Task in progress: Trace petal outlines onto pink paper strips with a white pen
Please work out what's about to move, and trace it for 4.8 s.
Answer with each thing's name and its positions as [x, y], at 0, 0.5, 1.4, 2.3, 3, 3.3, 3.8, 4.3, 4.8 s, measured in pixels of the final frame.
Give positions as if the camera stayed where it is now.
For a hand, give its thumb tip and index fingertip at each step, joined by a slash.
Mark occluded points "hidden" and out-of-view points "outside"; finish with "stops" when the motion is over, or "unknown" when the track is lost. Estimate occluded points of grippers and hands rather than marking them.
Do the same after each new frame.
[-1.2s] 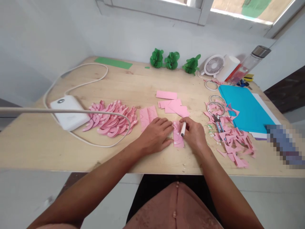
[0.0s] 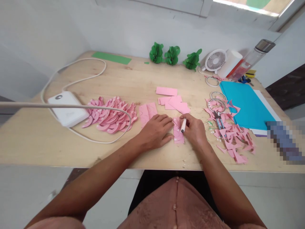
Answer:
white pen: [183, 125] [184, 126] [183, 126] [183, 127] [186, 128] [184, 128] [182, 130] stops

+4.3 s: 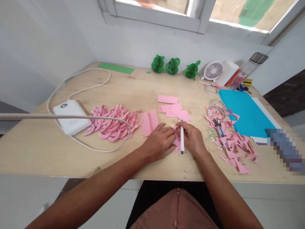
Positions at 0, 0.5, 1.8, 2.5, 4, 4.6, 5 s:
left hand: [175, 144]/[175, 141] [175, 144]/[176, 141] [175, 144]/[176, 141] [175, 144]/[175, 141] [173, 138]/[173, 139] [173, 138]/[173, 139] [175, 144]/[178, 139]

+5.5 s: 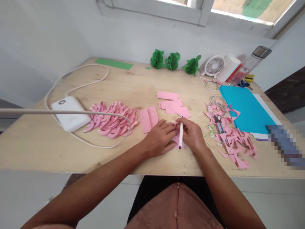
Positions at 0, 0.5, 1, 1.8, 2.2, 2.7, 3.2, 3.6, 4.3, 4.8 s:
white pen: [181, 135] [181, 135] [181, 135] [182, 133] [197, 121] [196, 121] [193, 121] stops
right hand: [179, 126]/[175, 123] [179, 126]/[175, 123] [179, 127]/[175, 123] [179, 125]/[175, 122] [185, 118]/[181, 117] [182, 120]/[182, 120] [180, 122]/[180, 122] stops

